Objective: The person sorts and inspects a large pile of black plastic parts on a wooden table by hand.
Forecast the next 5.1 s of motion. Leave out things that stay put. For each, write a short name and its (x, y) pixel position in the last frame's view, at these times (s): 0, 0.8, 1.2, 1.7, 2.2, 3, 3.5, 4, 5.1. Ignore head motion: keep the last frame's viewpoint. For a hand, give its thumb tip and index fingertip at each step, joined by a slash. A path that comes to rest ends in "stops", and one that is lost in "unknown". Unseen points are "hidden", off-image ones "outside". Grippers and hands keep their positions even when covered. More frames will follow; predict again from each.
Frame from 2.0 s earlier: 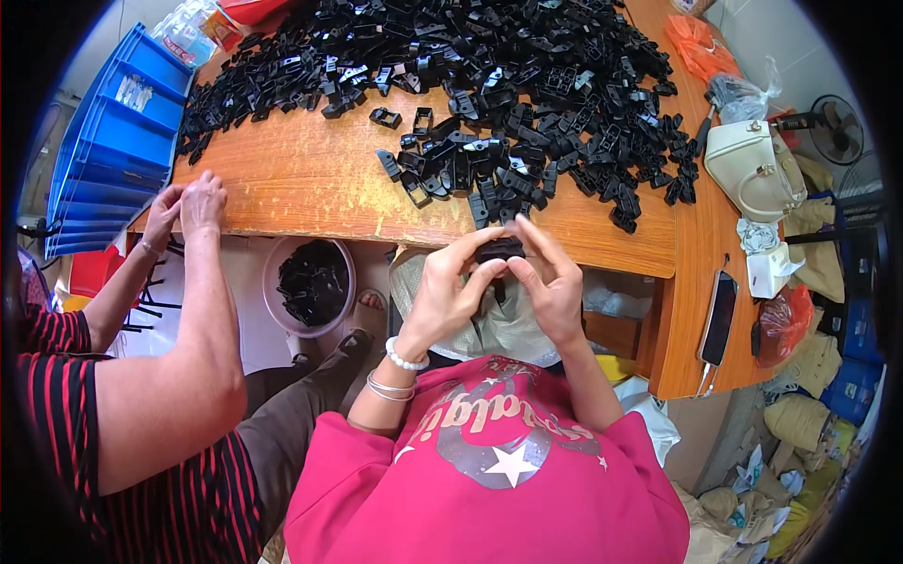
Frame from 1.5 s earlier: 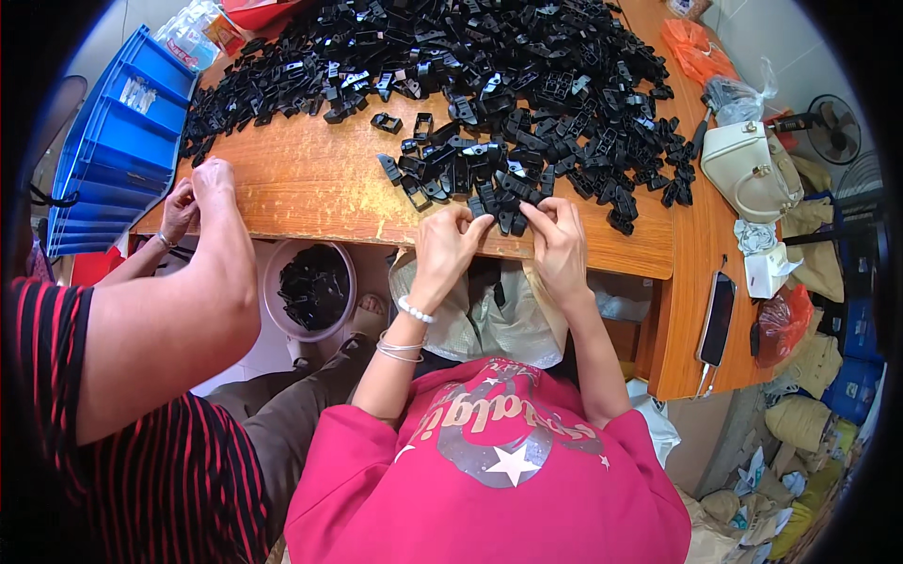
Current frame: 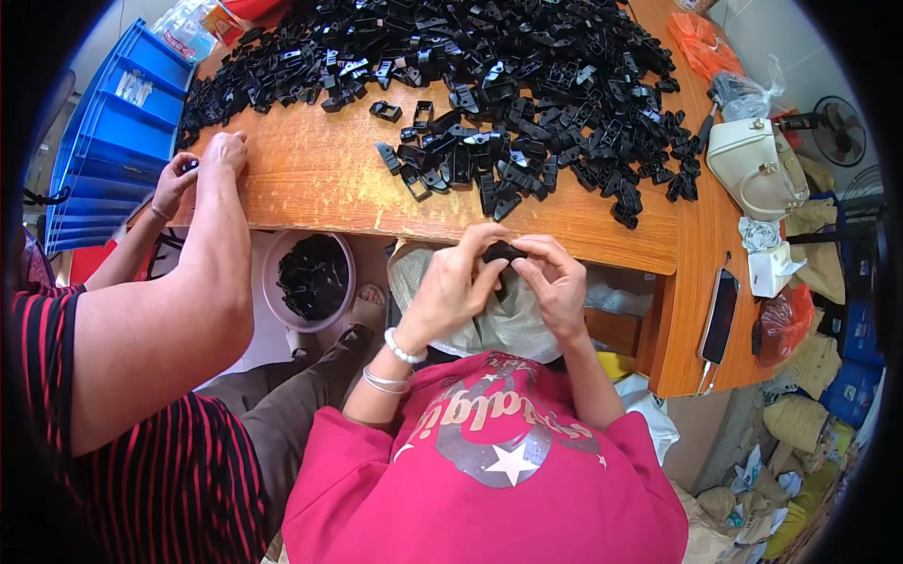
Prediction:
black plastic frame: hidden (480, 220) (497, 246) (496, 252) hidden hidden hidden hidden hidden
black plastic insert: (506, 206) (539, 225) (515, 242) (514, 256) hidden hidden hidden hidden hidden
black plastic insert: hidden (507, 199) (507, 199) (507, 199) (496, 205) (493, 227) (501, 238) hidden hidden
black plastic frame: hidden hidden hidden hidden hidden (465, 236) (485, 243) hidden hidden
black plastic insert: hidden hidden hidden hidden hidden hidden (527, 186) (527, 186) (517, 230)
left hand: (503, 262)/(502, 238) (490, 231)/(477, 217) (507, 264)/(508, 241) (500, 242)/(496, 227) (485, 188)/(475, 190) (467, 250)/(461, 226) (490, 255)/(492, 226) (515, 202)/(517, 171) (519, 258)/(519, 243)
right hand: (518, 264)/(514, 246) (547, 233)/(549, 214) (526, 246)/(522, 232) (517, 259)/(514, 239) (507, 226)/(515, 215) (499, 242)/(505, 221) (505, 251)/(501, 227) (542, 212)/(547, 200) (530, 240)/(526, 231)

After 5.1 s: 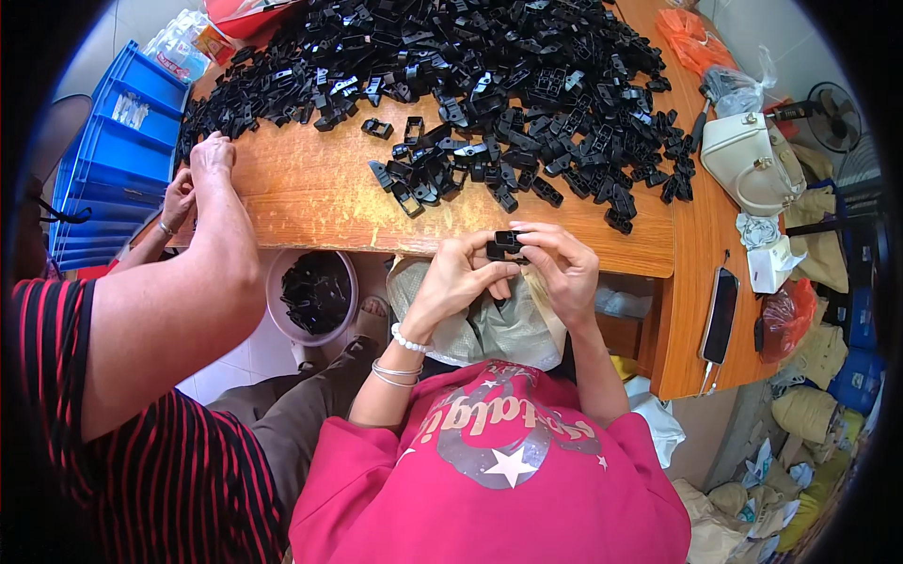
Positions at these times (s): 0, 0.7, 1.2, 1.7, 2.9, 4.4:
black plastic insert: (504, 199) (504, 199) (506, 200) (532, 219) (515, 239) hidden
left hand: (514, 269)/(513, 253) (512, 255)/(512, 229) (474, 160)/(465, 147) (485, 113)/(472, 98) (508, 250)/(504, 232) (471, 252)/(466, 236)
right hand: (524, 251)/(519, 242) (522, 255)/(520, 236) (503, 212)/(516, 196) (544, 218)/(541, 207) (522, 254)/(522, 241) (491, 244)/(485, 226)

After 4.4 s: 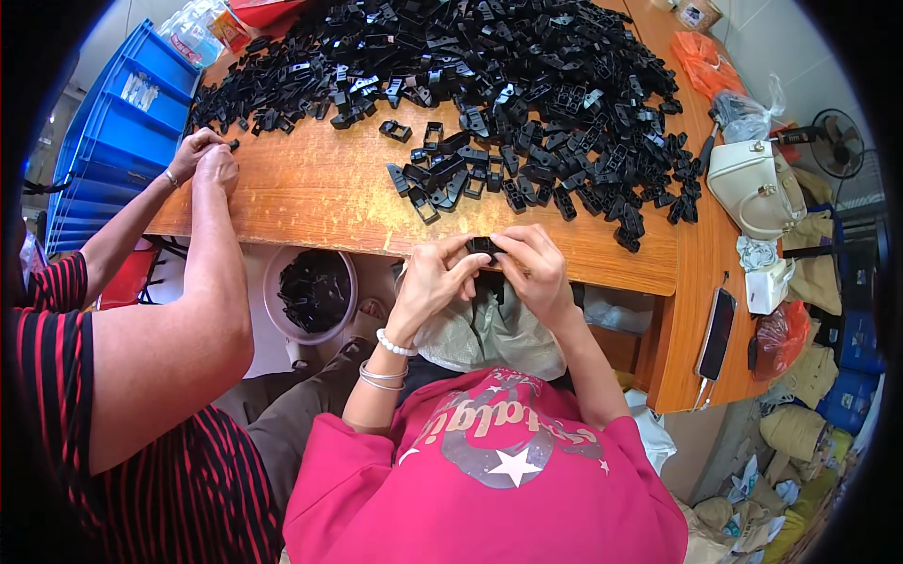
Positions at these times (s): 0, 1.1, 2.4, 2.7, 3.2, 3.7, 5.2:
black plastic insert: (514, 196) (514, 196) (487, 233) (494, 241) hidden hidden hidden
black plastic insert: (564, 203) (564, 203) (564, 203) (564, 203) (567, 202) (524, 230) hidden
black plastic frame: (423, 206) (423, 206) (423, 206) (423, 206) (423, 206) (423, 206) (471, 240)
left hand: (482, 261)/(477, 245) (457, 180)/(438, 166) (478, 244)/(474, 220) (488, 250)/(488, 231) (446, 152)/(434, 153) (512, 243)/(506, 215) (474, 251)/(465, 226)
right hand: (503, 255)/(499, 237) (528, 220)/(526, 210) (499, 249)/(496, 229) (499, 248)/(496, 227) (569, 209)/(579, 199) (533, 245)/(534, 224) (535, 233)/(537, 217)

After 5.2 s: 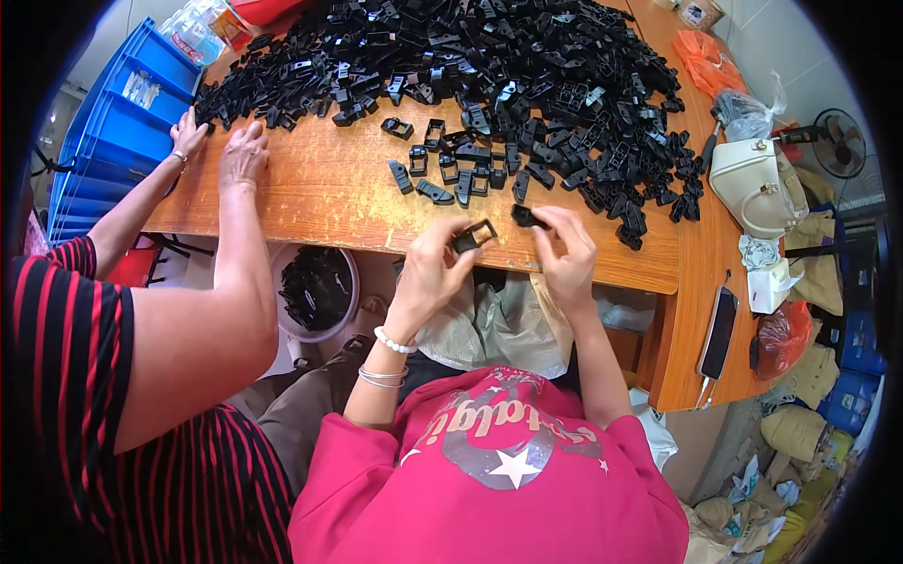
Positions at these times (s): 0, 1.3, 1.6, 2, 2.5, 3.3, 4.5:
black plastic frame: (435, 193) (446, 215) (480, 234) (494, 213) (446, 233) (435, 280) (495, 313)
black plastic insert: (521, 186) (513, 202) hidden hidden hidden hidden (511, 293)
left hand: (475, 249)/(467, 224) (453, 226)/(454, 199) (488, 241)/(488, 219) (505, 217)/(503, 209) (461, 232)/(460, 234) (438, 275)/(443, 273) (507, 330)/(507, 308)
right hand: (537, 231)/(538, 214) (522, 212)/(523, 192) (509, 223)/(505, 215) (524, 196)/(516, 187) (508, 265)/(503, 290) (484, 307)/(476, 296) (522, 313)/(512, 291)

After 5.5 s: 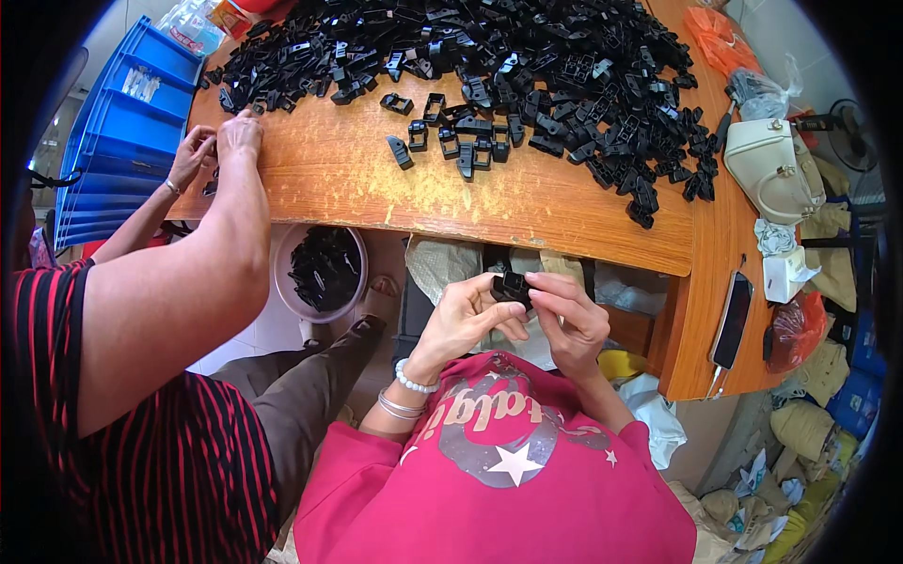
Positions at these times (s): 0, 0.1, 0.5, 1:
black plastic frame: (505, 289) (506, 288) (511, 290) (519, 273)
black plastic insert: (518, 283) (519, 283) (521, 289) (531, 266)
left hand: (520, 305)/(518, 298) (521, 307)/(521, 296) (524, 306)/(529, 289) (517, 289)/(518, 245)
right hand: (533, 303)/(531, 292) (534, 304)/(532, 294) (537, 305)/(537, 295) (530, 278)/(533, 251)

